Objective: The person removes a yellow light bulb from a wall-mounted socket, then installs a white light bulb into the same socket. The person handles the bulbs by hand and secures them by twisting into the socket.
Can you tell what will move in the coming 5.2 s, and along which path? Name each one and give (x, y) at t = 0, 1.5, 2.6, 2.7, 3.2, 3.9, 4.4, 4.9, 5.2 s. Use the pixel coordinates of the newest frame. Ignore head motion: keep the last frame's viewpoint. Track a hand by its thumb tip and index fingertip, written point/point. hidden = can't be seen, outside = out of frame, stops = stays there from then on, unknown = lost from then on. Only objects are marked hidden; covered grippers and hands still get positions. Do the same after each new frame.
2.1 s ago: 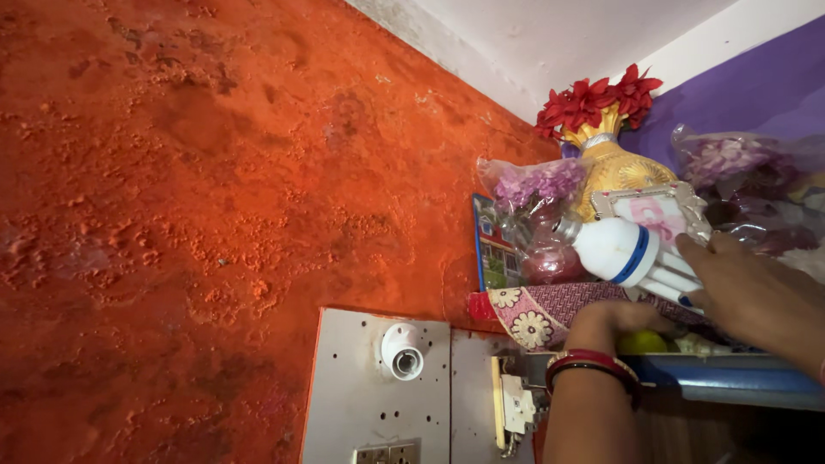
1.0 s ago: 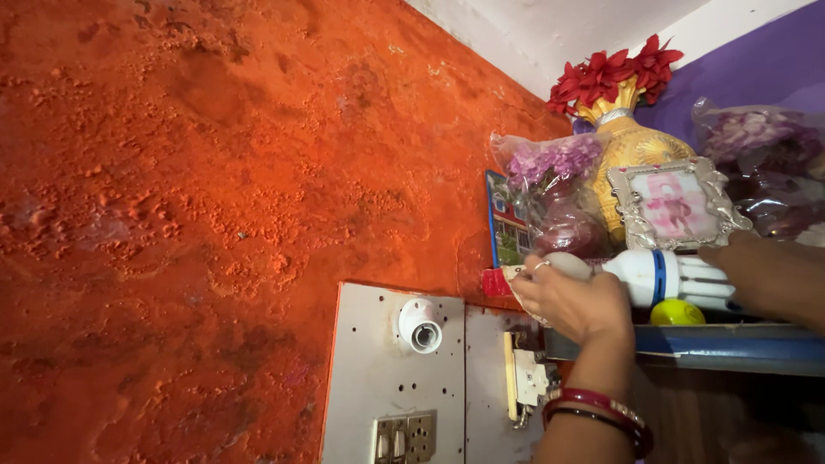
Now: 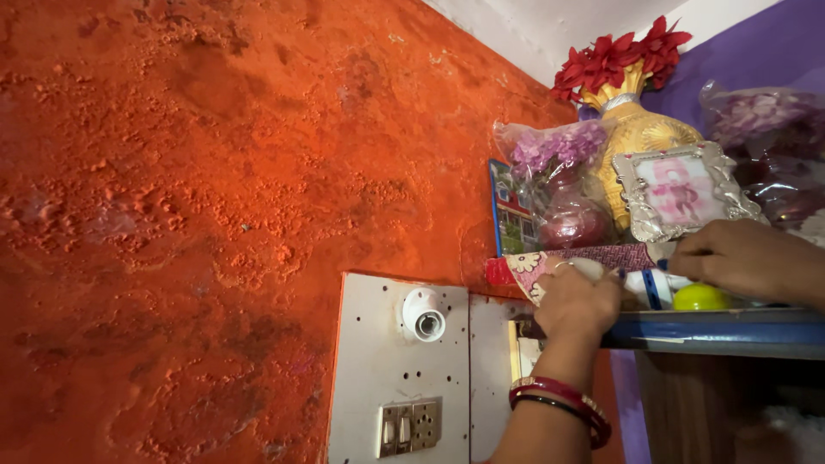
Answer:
small yellow light bulb: (701, 299) (732, 236) (642, 352) (631, 358) (514, 369) (497, 351) (455, 338) (423, 326) (408, 321)
round white LED bulb: (586, 271) (654, 280) (626, 294) stops
left hand: (617, 273)/(554, 264) (680, 287)/(608, 258) (498, 321)/(510, 322) (490, 324)/(498, 330) (446, 336)/(450, 335) (410, 343)/(423, 291) (406, 330)/(428, 301) (398, 325)/(424, 306) (392, 321)/(418, 305)
right hand: (676, 269)/(684, 273) (681, 250)/(698, 232) (521, 323)/(528, 301) (518, 327)/(521, 306) (488, 340)/(472, 353) (455, 366)/(473, 326) (430, 353)/(441, 314) (426, 349)/(433, 307) (429, 348)/(437, 303)

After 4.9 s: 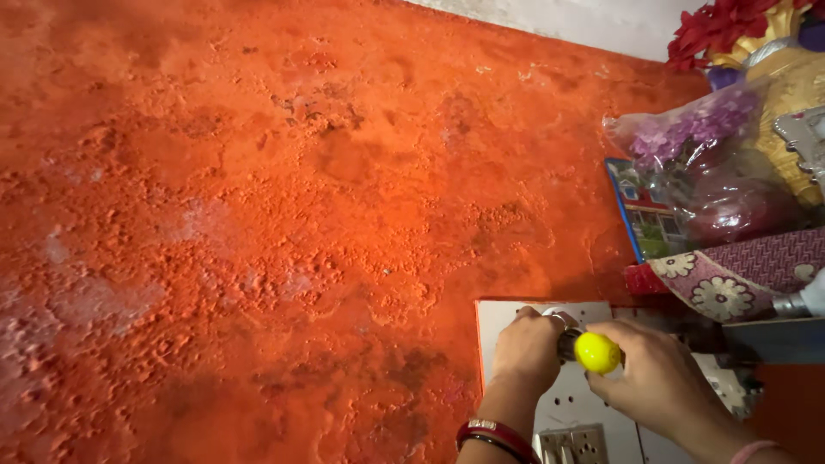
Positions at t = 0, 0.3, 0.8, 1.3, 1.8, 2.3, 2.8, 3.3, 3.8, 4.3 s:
small yellow light bulb: (594, 351) (593, 348) (582, 354) (560, 353) (552, 354) (564, 354) (561, 356) (558, 357) (553, 354) (567, 356)
left hand: (551, 348)/(574, 327) (543, 345)/(568, 326) (545, 342)/(562, 332) (542, 340)/(551, 340) (543, 342)/(553, 339) (548, 345)/(553, 345) (544, 348)/(551, 348) (543, 349)/(548, 349) (539, 348)/(549, 346) (542, 341)/(553, 341)
right hand: (589, 371)/(587, 328) (591, 370)/(589, 323) (581, 371)/(569, 326) (563, 374)/(559, 328) (555, 372)/(560, 342) (566, 371)/(579, 348) (569, 378)/(580, 357) (568, 375)/(568, 350) (557, 366)/(562, 346) (561, 376)/(563, 333)

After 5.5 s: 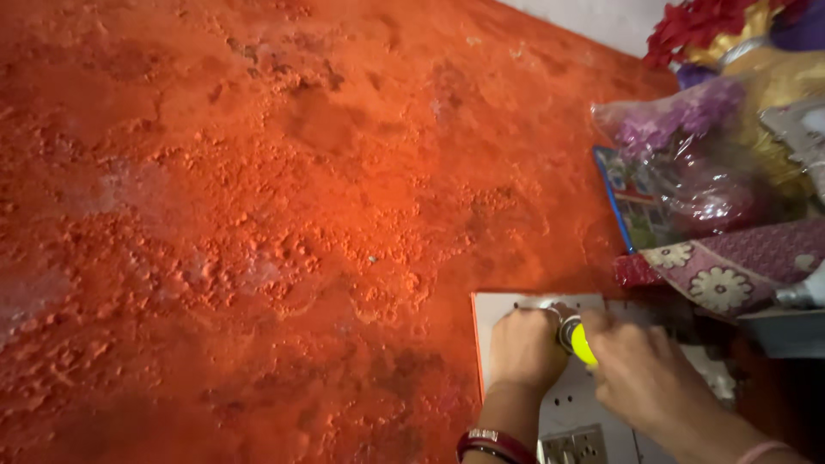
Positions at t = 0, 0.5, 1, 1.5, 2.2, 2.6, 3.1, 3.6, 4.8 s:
small yellow light bulb: (583, 343) (585, 342) (588, 346) (582, 345) (582, 344) (582, 345) (582, 342) (589, 345) (594, 356)
left hand: (560, 330)/(557, 331) (565, 342)/(563, 333) (559, 340)/(555, 341) (556, 349)/(564, 315) (554, 345)/(558, 327) (549, 352)/(553, 314) (543, 372)/(552, 330) (556, 345)/(565, 324) (580, 352)/(562, 314)
right hand: (605, 362)/(597, 328) (585, 353)/(607, 345) (584, 371)/(608, 343) (600, 365)/(596, 338) (605, 363)/(601, 347) (605, 362)/(602, 345) (602, 355)/(596, 340) (613, 359)/(601, 343) (621, 367)/(612, 353)

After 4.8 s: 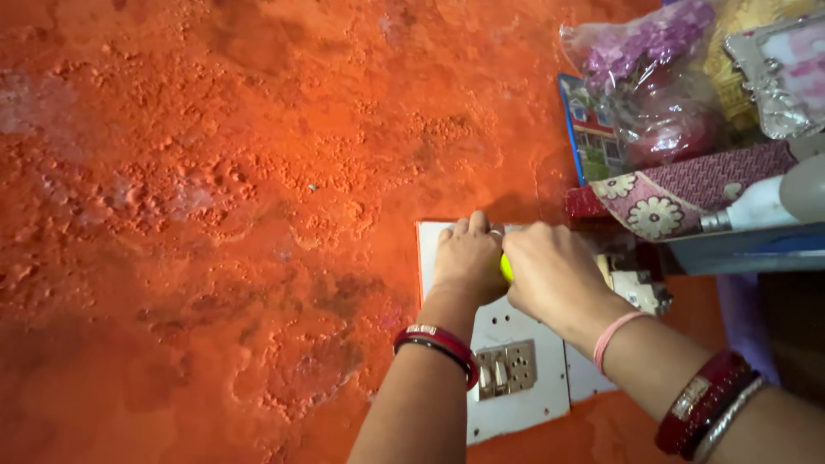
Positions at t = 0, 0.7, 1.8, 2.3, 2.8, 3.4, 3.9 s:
left hand: (505, 267)/(494, 234) (491, 261)/(499, 243) (493, 256)/(501, 241) (490, 256)/(498, 239) (492, 251)/(496, 237) (483, 256)/(494, 238) (482, 258)/(497, 236)
right hand: (529, 276)/(524, 264) (534, 280)/(530, 270) (530, 279)/(529, 266) (518, 279)/(519, 255) (517, 287)/(515, 254) (499, 278)/(504, 237) (502, 266)/(507, 238)

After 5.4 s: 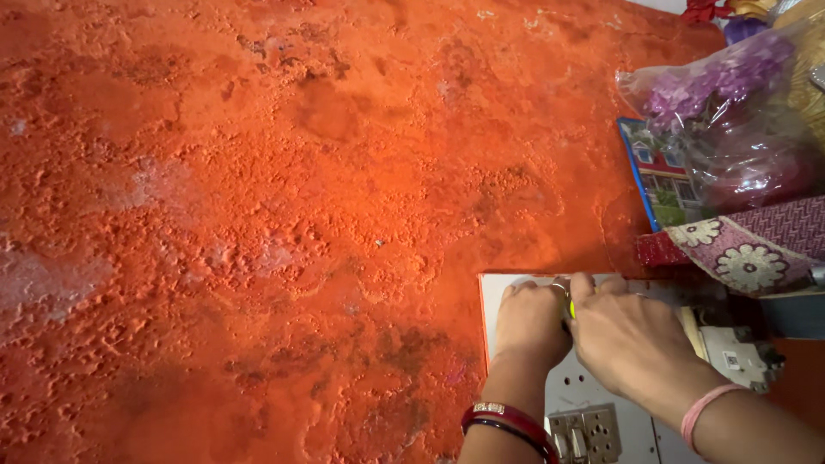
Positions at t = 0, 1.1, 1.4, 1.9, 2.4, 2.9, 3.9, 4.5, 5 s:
small yellow light bulb: (572, 308) (574, 309) (574, 309) (580, 299) (587, 312) (654, 334) (725, 310) outside outside
left hand: (562, 318)/(562, 298) (560, 321)/(564, 269) (563, 319)/(558, 283) (567, 314)/(558, 301) (559, 306)/(562, 292) (544, 342)/(556, 287) (650, 293)/(651, 286) (736, 263)/(720, 253) (773, 210)/(755, 223)
right hand: (583, 312)/(593, 293) (570, 329)/(589, 296) (572, 331)/(590, 298) (601, 324)/(580, 291) (586, 334)/(597, 303) (633, 350)/(651, 313) (714, 338)/(701, 292) (819, 316)/(796, 237) outside/(788, 225)

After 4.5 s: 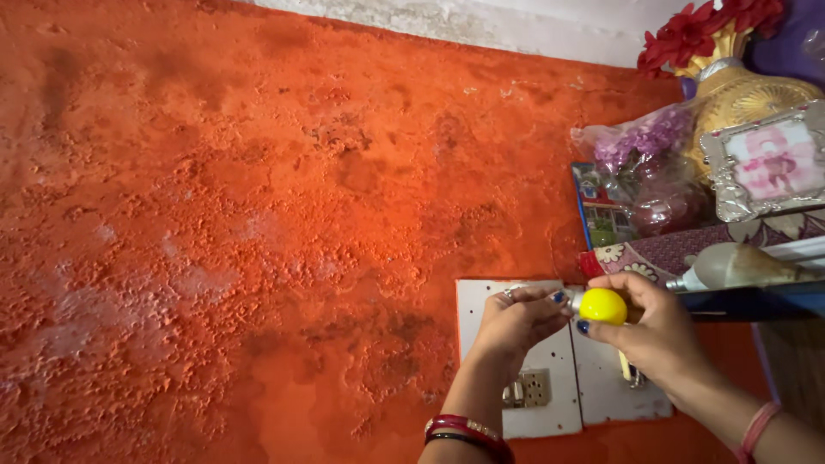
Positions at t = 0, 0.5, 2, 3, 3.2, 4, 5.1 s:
small yellow light bulb: (599, 307) (599, 301) (538, 294) (551, 298) (547, 297) (541, 299) (539, 310)
left hand: (553, 302)/(551, 297) (560, 281)/(561, 284) (515, 323)/(518, 299) (524, 322)/(523, 303) (525, 320)/(525, 303) (522, 336)/(518, 298) (522, 324)/(520, 295)
right hand: (589, 328)/(592, 290) (593, 295)/(590, 284) (528, 284)/(542, 291) (535, 292)/(549, 293) (530, 313)/(537, 298) (529, 317)/(533, 292) (539, 322)/(532, 292)

